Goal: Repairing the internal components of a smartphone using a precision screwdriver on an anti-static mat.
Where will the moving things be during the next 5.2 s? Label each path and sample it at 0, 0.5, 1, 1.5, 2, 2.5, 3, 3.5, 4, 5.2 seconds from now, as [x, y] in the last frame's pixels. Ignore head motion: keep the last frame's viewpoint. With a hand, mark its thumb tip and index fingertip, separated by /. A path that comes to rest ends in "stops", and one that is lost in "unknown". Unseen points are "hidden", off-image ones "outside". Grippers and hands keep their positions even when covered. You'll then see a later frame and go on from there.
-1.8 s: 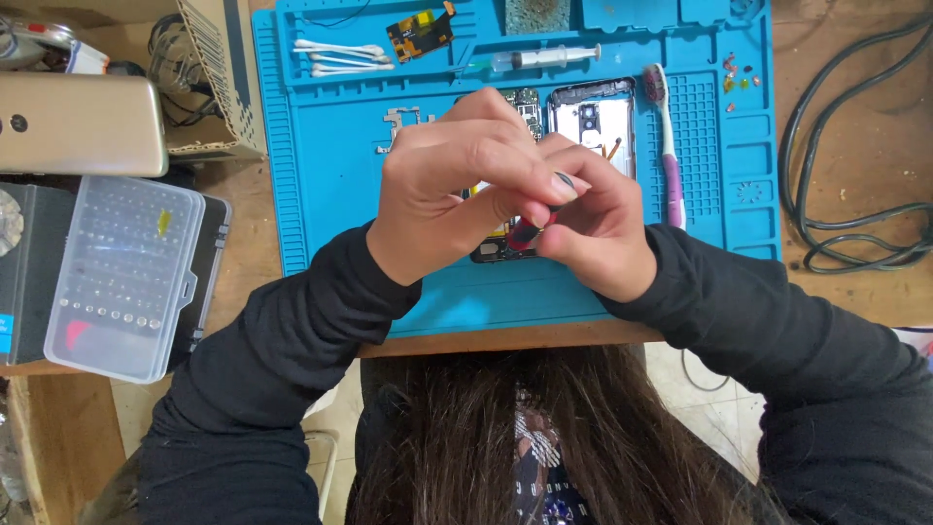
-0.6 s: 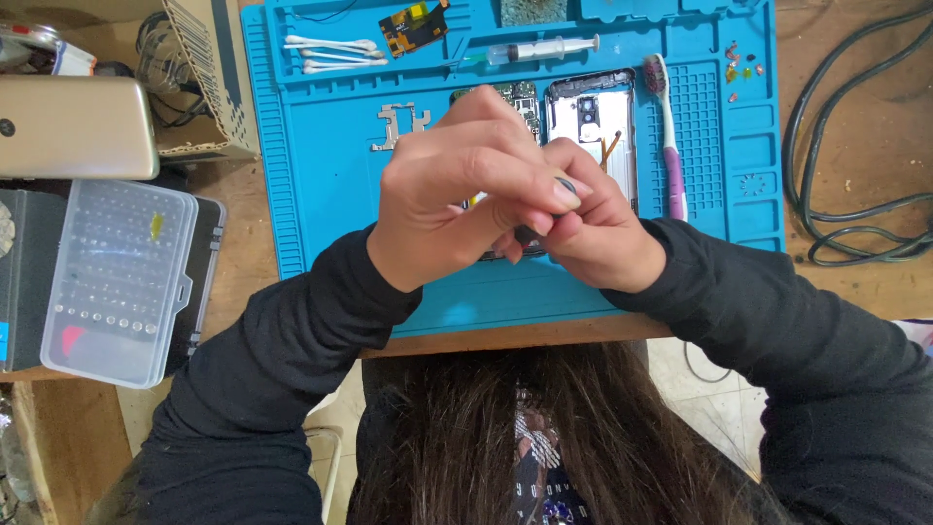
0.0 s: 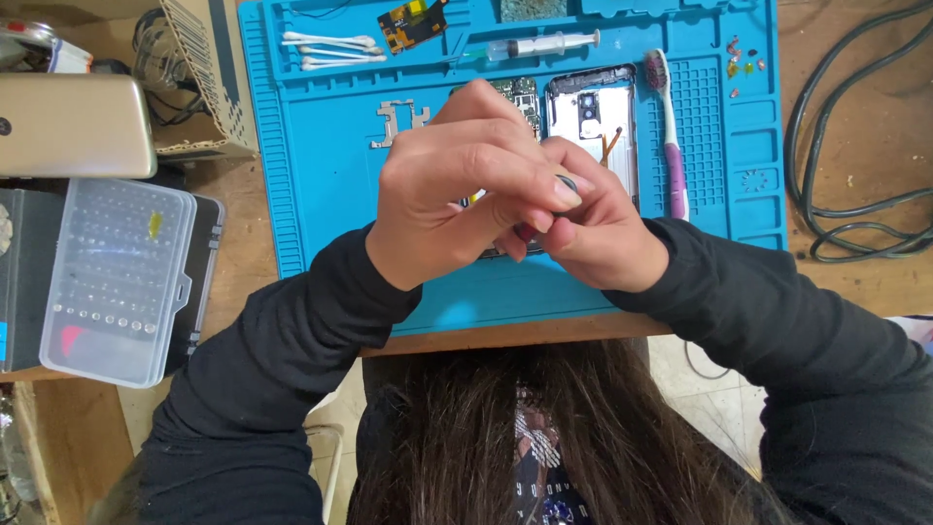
left hand: [550, 202]/[564, 197] [540, 196]/[561, 196] [537, 203]/[558, 193] [545, 191]/[559, 190] [537, 205]/[553, 191] [531, 209]/[568, 209] [528, 206]/[560, 206] [528, 206]/[557, 201] [530, 217]/[562, 206] [529, 199]/[552, 188]
right hand: [554, 235]/[529, 198] [560, 217]/[531, 227] [558, 262]/[536, 193] [524, 242]/[537, 203] [530, 238]/[540, 222] [550, 225]/[550, 246] [529, 243]/[530, 236] [525, 239]/[525, 232] [536, 245]/[572, 234] [526, 225]/[521, 238]

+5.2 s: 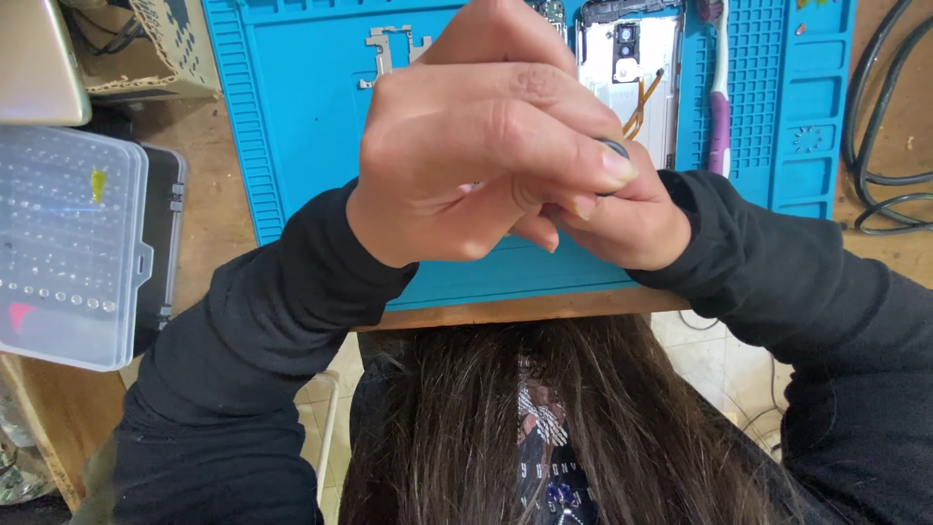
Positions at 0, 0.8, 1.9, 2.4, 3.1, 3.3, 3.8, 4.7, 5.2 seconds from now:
left hand: [581, 181]/[613, 167] [589, 173]/[614, 172] [573, 147]/[615, 167] [573, 152]/[615, 168] [573, 158]/[613, 164] [570, 142]/[611, 160] [571, 145]/[608, 168] [581, 154]/[606, 168] [575, 152]/[603, 164]
right hand: [556, 201]/[546, 213] [556, 197]/[558, 198] [561, 198]/[555, 204] [561, 207]/[550, 230] [551, 197]/[543, 236] [573, 201]/[566, 213] [551, 187]/[547, 208] [554, 211]/[580, 162] [564, 204]/[562, 146]

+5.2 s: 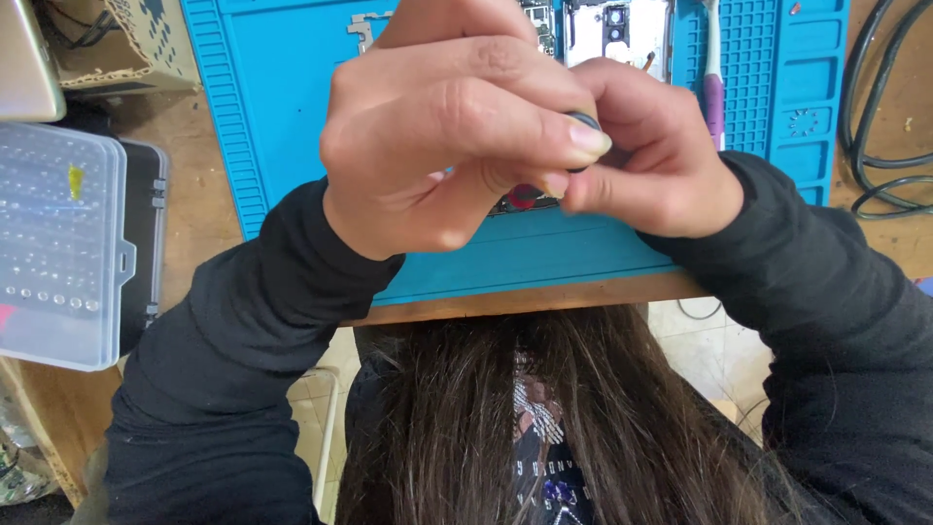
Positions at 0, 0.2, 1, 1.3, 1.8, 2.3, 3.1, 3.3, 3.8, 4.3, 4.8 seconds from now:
red and black precision screwdriver: [534, 181] [540, 188] [542, 191] [554, 196] [616, 179] hidden hidden hidden hidden [579, 166] [566, 162]
left hand: [557, 135]/[586, 147] [566, 155]/[592, 163] [566, 173]/[593, 165] [564, 187]/[603, 182] [542, 205]/[605, 203] [456, 214]/[503, 238] [531, 223]/[588, 222] [519, 198]/[562, 207] [502, 155]/[587, 137] [598, 150]/[617, 154] [585, 119]/[607, 139]
right hand: [553, 193]/[551, 132] [533, 212]/[555, 142] [541, 205]/[569, 136] [566, 176]/[582, 194] [584, 221]/[594, 160] [568, 197]/[574, 138] [562, 179]/[562, 135] [517, 162]/[521, 91] [579, 173]/[593, 86] [556, 190]/[592, 131] [560, 184]/[565, 65]

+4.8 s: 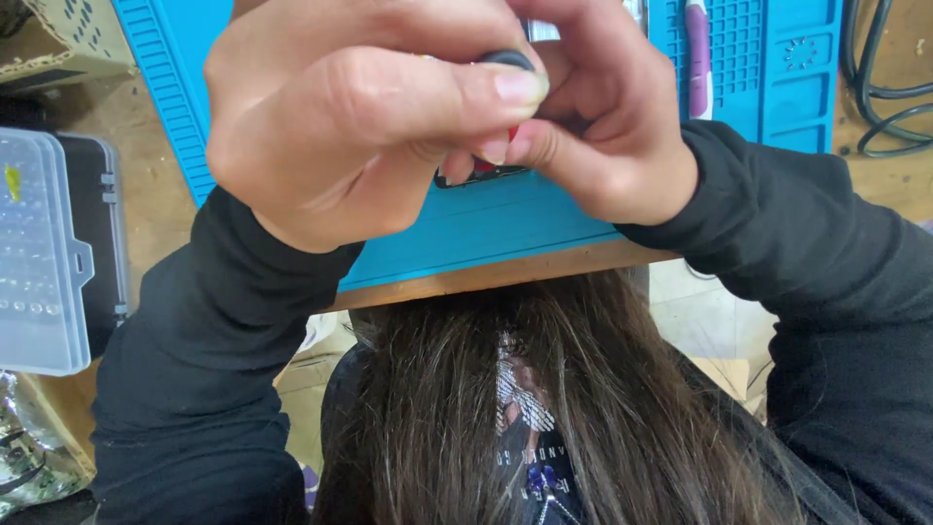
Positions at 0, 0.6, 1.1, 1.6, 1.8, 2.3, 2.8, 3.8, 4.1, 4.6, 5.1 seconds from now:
red and black precision screwdriver: [496, 124] [490, 132] [492, 126] [486, 132] [483, 132] stops
left hand: [497, 69]/[515, 89] [503, 93]/[522, 105] [487, 88]/[522, 99] [484, 90]/[519, 107] [478, 107]/[519, 105] [475, 102]/[522, 106] [476, 102]/[519, 106] [479, 98]/[516, 92] [483, 99]/[514, 90] [484, 79]/[512, 99] [488, 109]/[520, 106]
right hand: [503, 151]/[495, 10] [501, 160]/[506, 73] [502, 137]/[511, 120] [488, 154]/[517, 112] [496, 148]/[516, 116] [501, 143]/[507, 121] [500, 134]/[509, 137] [501, 125]/[517, 150] [508, 124]/[519, 145] [519, 125]/[521, 147] [483, 165]/[478, 90]

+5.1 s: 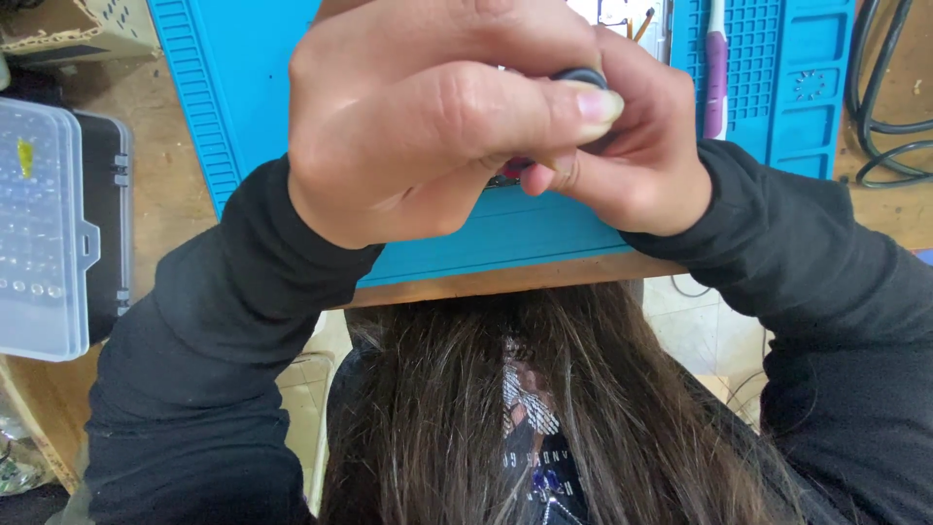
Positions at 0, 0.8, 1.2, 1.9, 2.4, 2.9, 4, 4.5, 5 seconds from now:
red and black precision screwdriver: [534, 143] [541, 146] [550, 136] [583, 74] outside outside outside outside outside
left hand: [565, 113]/[595, 112] [559, 93]/[592, 106] [568, 121]/[621, 87] unknown
right hand: [521, 168]/[519, 95] [543, 138]/[535, 136] [529, 185]/[520, 157] [564, 107]/[531, 91] outside outside outside outside outside

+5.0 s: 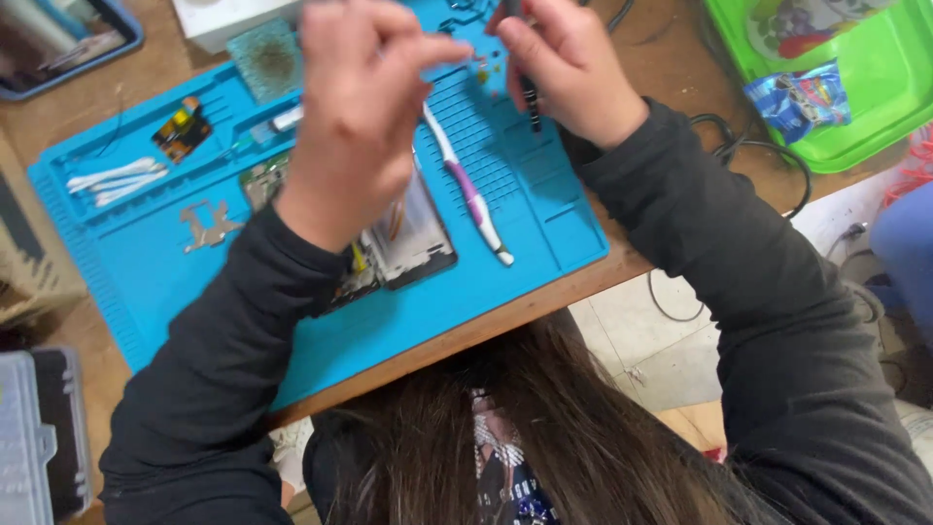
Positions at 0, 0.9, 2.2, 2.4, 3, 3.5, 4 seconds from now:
red and black precision screwdriver: [518, 51] [289, 223] [282, 250] [280, 279] [270, 235] [275, 223] [265, 283]
left hand: [400, 66]/[458, 46] [285, 245]/[270, 178] [280, 289]/[252, 202] [237, 328]/[240, 255] [272, 253]/[224, 197] [233, 233]/[205, 179] [248, 279]/[237, 259]
right hand: [502, 29]/[499, 37] [301, 268]/[307, 236] [302, 282]/[309, 254] [317, 294]/[311, 269] [292, 286]/[280, 233] [314, 275]/[309, 225] [289, 303]/[301, 254]

